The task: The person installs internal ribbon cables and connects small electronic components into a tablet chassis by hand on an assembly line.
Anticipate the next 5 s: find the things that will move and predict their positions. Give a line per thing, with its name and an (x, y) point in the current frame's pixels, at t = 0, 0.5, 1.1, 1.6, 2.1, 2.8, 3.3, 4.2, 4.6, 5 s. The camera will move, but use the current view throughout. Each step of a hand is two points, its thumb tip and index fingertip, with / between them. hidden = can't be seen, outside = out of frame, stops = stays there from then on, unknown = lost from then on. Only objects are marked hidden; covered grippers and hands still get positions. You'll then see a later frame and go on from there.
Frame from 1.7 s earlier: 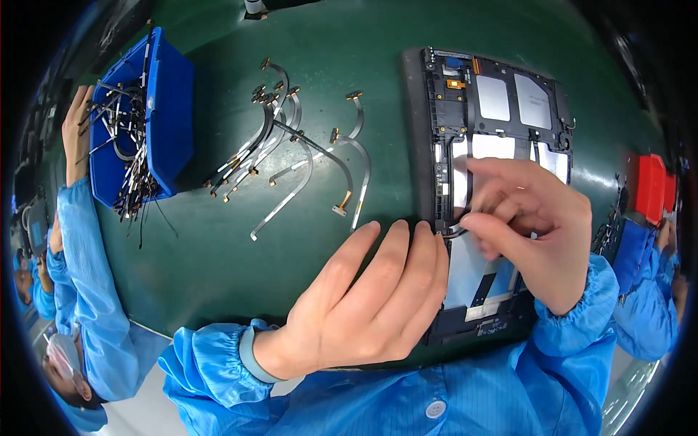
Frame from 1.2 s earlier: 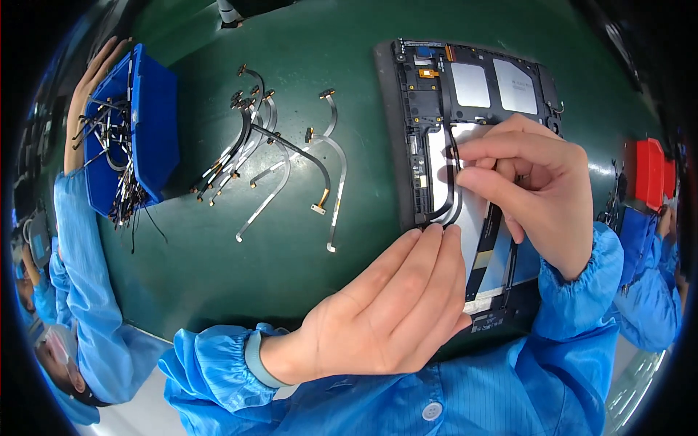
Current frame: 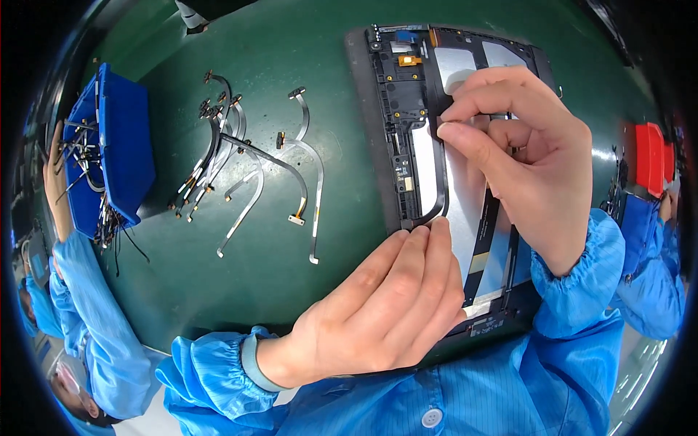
open tablet chassis: (464, 174) (467, 170) outside outside stops
open tablet chassis: hidden hidden outside outside (621, 100) (473, 132) stops
curved black ribbon cable: (444, 180) (401, 183) hidden hidden hidden hidden hidden hidden hidden hidden
curved black ribbon cable: hidden hidden hidden hidden hidden (652, 175) (597, 313) (546, 266) (523, 272) (530, 254)
left hand: (465, 299)/(430, 246) (409, 323)/(379, 260) outside unknown
right hand: (458, 136)/(450, 113) (536, 240)/(570, 180) unknown

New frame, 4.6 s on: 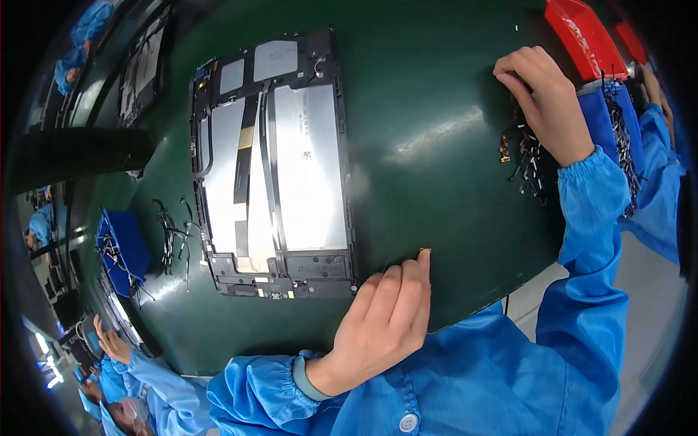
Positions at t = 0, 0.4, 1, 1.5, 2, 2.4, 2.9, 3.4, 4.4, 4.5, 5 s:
curved black ribbon cable: (423, 254) (427, 233) (436, 240) (436, 242) (423, 241) (424, 235) (429, 240) (422, 242) (496, 309) (501, 308) (468, 336)
left hand: (408, 287)/(420, 255) (425, 284)/(423, 237) (416, 272)/(428, 242) (420, 271)/(431, 247) (419, 274)/(429, 252) (415, 275)/(416, 247) (422, 270)/(416, 251) (411, 281)/(412, 256) (477, 321)/(495, 291) (479, 320)/(494, 293) (452, 345)/(464, 335)
right hand: (505, 72)/(502, 71) (515, 69)/(513, 57) (487, 115)/(489, 108) (500, 121)/(494, 109) (490, 135)/(491, 122) (448, 237)/(435, 221) (450, 238)/(436, 220) (440, 238)/(424, 221) (502, 296)/(507, 280) (511, 289)/(517, 275) (489, 321)/(492, 315)

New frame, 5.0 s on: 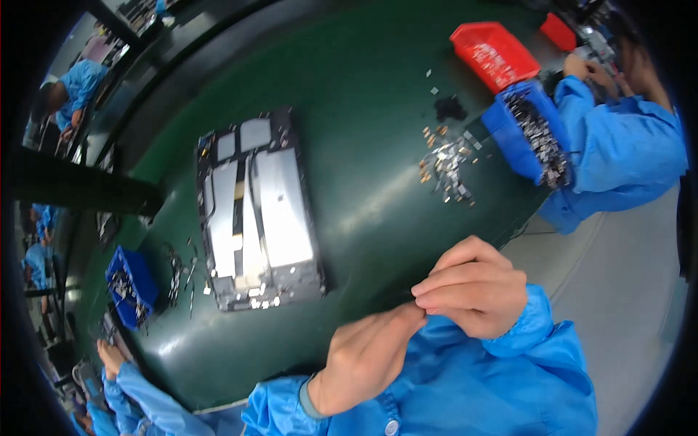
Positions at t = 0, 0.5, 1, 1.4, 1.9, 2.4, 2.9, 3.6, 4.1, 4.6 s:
open tablet chassis: (258, 213) (262, 214) (281, 207) (281, 207) (281, 207) (281, 207) (281, 207) (281, 207) (269, 202) (197, 123)
curved black ribbon cable: (420, 308) (347, 276) (287, 245) (251, 225) (252, 223) (251, 212) (247, 202) (246, 207) (230, 214) hidden
left hand: (412, 322)/(417, 309) (236, 298)/(242, 295) (262, 319)/(260, 314) (252, 299)/(230, 280) (233, 281)/(228, 249) (231, 268)/(230, 245) (253, 255)/(250, 242) (258, 254)/(255, 243) (254, 294)/(221, 259) (160, 159)/(161, 150)
right hand: (434, 293)/(430, 283) (516, 56)/(515, 51) (290, 286)/(249, 277) (247, 218)/(238, 213) (255, 211)/(243, 209) (253, 201)/(245, 196) (248, 197)/(242, 191) (259, 203)/(238, 190) (322, 238)/(321, 176) (436, 121)/(436, 99)

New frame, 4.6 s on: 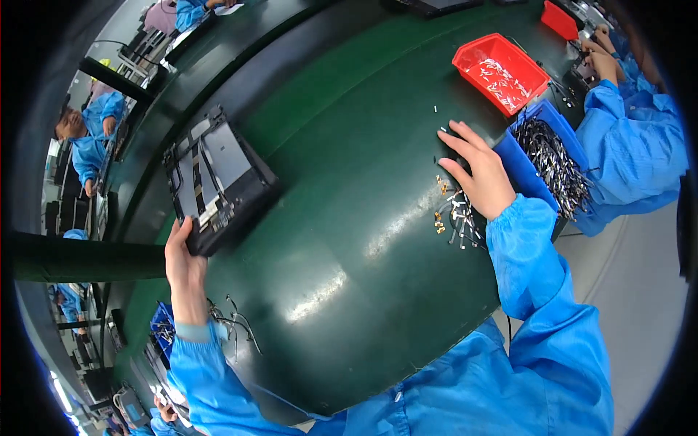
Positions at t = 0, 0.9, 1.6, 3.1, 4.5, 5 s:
open tablet chassis: (216, 180) (201, 156) (167, 225) stops
left hand: (186, 219)/(186, 207) (208, 197)/(191, 178) (351, 319)/(360, 298) (325, 334)/(320, 327) (363, 343)/(368, 330) (359, 339)/(364, 327)
right hand: (449, 157)/(447, 133) (448, 230)/(439, 218) (409, 311)/(391, 309) (358, 318)/(345, 299) (383, 225)/(373, 218) (391, 210)/(383, 206)

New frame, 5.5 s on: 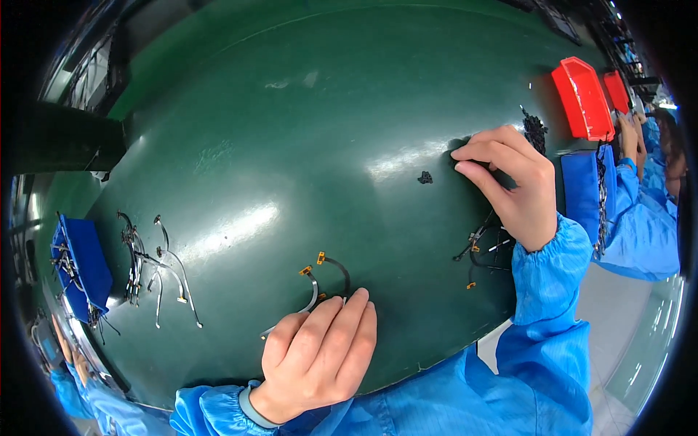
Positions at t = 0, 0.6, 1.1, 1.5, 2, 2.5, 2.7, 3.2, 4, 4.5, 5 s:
curved black ribbon cable: (344, 272) (328, 264) (339, 264) (409, 305) (171, 304) stops
curved black ribbon cable: (314, 294) (314, 294) (314, 294) (314, 294) (314, 294) (322, 264) (324, 264) (315, 267) (198, 290) stops
small bunch of black rubber caps: (425, 178) (425, 178) (425, 178) (425, 178) (410, 176) (410, 178) (410, 178) (410, 178) (416, 176) (422, 183) (422, 183)
left hand: (350, 323)/(359, 310) (350, 310)/(341, 300) (360, 309)/(351, 310) (392, 352)/(389, 334) (202, 349)/(184, 321) (330, 325)/(321, 296) (345, 330)/(322, 293) (360, 337)/(331, 298) (251, 341)/(223, 311) (321, 344)/(327, 323) (325, 342)/(333, 314)
right hand: (464, 166)/(463, 154) (360, 254)/(336, 235) (382, 260)/(357, 247) (463, 195)/(459, 173) (426, 176)/(425, 168) (389, 236)/(373, 225) (373, 244)/(360, 232) (361, 269)/(330, 246) (427, 187)/(429, 173) (402, 268)/(387, 256) (369, 284)/(357, 273)

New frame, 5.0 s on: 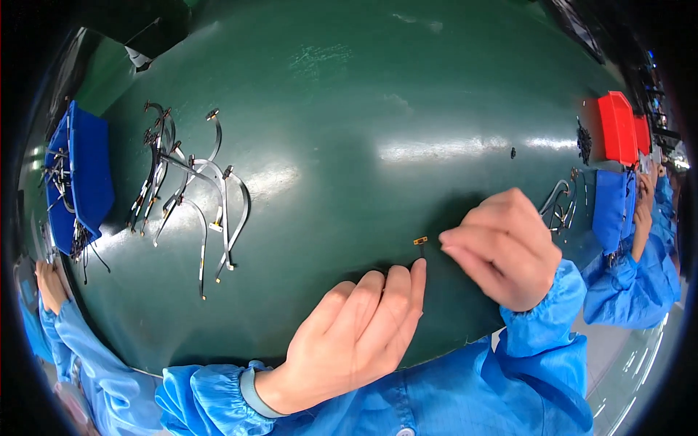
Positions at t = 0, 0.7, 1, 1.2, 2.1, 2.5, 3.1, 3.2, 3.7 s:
open tablet chassis: hidden hidden outside outside outside outside outside outside (479, 312)
curved black ribbon cable: (422, 253) (412, 265) (459, 317) (495, 336) (557, 337) hidden hidden hidden (383, 419)
left hand: (390, 302)/(407, 270) (398, 308)/(414, 277) (423, 337)/(452, 297) (461, 348)/(483, 314) (546, 345)/(551, 324) unknown
right hand: (452, 241)/(453, 223) (429, 254)/(438, 242) (513, 280)/(526, 265) (545, 280)/(562, 266) (563, 333)/(578, 330) (649, 119)/(644, 114) outside outside (490, 119)/(436, 36)

